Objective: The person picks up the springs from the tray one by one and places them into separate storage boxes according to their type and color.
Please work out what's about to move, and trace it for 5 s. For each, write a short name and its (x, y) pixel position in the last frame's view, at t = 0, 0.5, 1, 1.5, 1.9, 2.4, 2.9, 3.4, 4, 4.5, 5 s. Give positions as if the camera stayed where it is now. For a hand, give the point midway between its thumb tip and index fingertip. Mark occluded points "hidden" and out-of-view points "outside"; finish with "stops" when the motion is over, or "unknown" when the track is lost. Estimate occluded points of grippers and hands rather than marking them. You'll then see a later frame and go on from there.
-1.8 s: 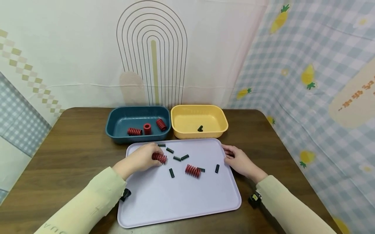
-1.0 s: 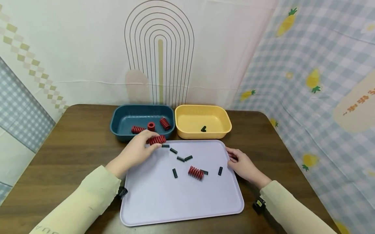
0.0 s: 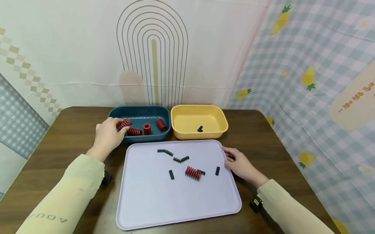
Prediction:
small dark green spring: (161, 151) (161, 151) (161, 151) (161, 151) (161, 151) (161, 151) (161, 150) (160, 149) (170, 136) (177, 125) (180, 126)
left hand: (127, 125) (125, 126) (126, 127) (142, 127) (164, 145) (165, 153) (162, 152) (161, 149) (173, 138) (178, 127) (181, 126)

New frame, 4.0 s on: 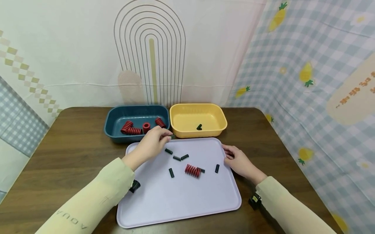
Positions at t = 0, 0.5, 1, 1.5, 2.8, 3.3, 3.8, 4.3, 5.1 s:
small dark green spring: (169, 135) (176, 124) (179, 125) (196, 128) stops
small dark green spring: (169, 151) (169, 151) (169, 151) (169, 151) (169, 153) (169, 154) (173, 144) (176, 131) (181, 127)
left hand: (173, 136) (177, 125) (180, 125) (181, 129) (171, 154) (170, 155) (175, 145) (180, 132) (183, 127)

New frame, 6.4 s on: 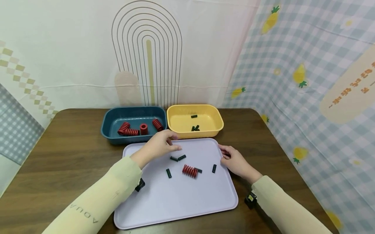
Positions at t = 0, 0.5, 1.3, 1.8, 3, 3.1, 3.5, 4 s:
small dark green spring: (174, 159) (175, 159) (175, 159) (175, 157) (180, 127) (180, 127) (180, 125) (185, 126)
left hand: (182, 143) (180, 153) (176, 160) (175, 157) (181, 129) stops

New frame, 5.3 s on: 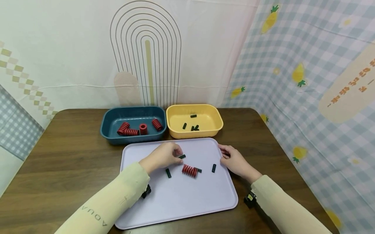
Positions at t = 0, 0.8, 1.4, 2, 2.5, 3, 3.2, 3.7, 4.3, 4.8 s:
small dark green spring: (182, 157) (182, 158) (181, 148) (180, 128) (179, 125) (179, 126) (177, 130) (182, 125) stops
left hand: (184, 159) (181, 159) (180, 151) (180, 131) (179, 127) (179, 128) (179, 127) (179, 142) (174, 165) (171, 172)

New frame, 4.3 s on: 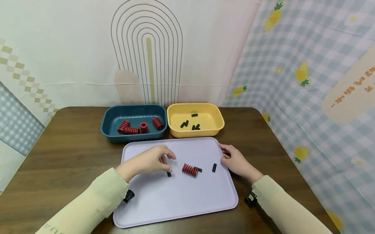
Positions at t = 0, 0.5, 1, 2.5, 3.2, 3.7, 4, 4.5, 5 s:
small dark green spring: (169, 174) (168, 172) (168, 171) (175, 137) (179, 124) (179, 124) (183, 128) hidden hidden
left hand: (175, 164) (172, 172) (169, 171) (176, 139) (179, 126) (179, 126) (181, 127) (187, 143) (190, 162)

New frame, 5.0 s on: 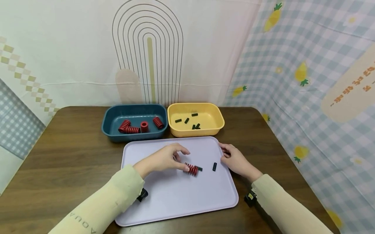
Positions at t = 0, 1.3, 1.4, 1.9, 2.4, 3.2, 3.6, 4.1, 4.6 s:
large red spring: (191, 169) (190, 170) (191, 169) (192, 170) (192, 171) (192, 169) (187, 164) (178, 149) (156, 134)
left hand: (190, 161) (189, 169) (189, 170) (190, 171) (190, 171) (191, 169) (187, 164) (177, 148) (156, 134)

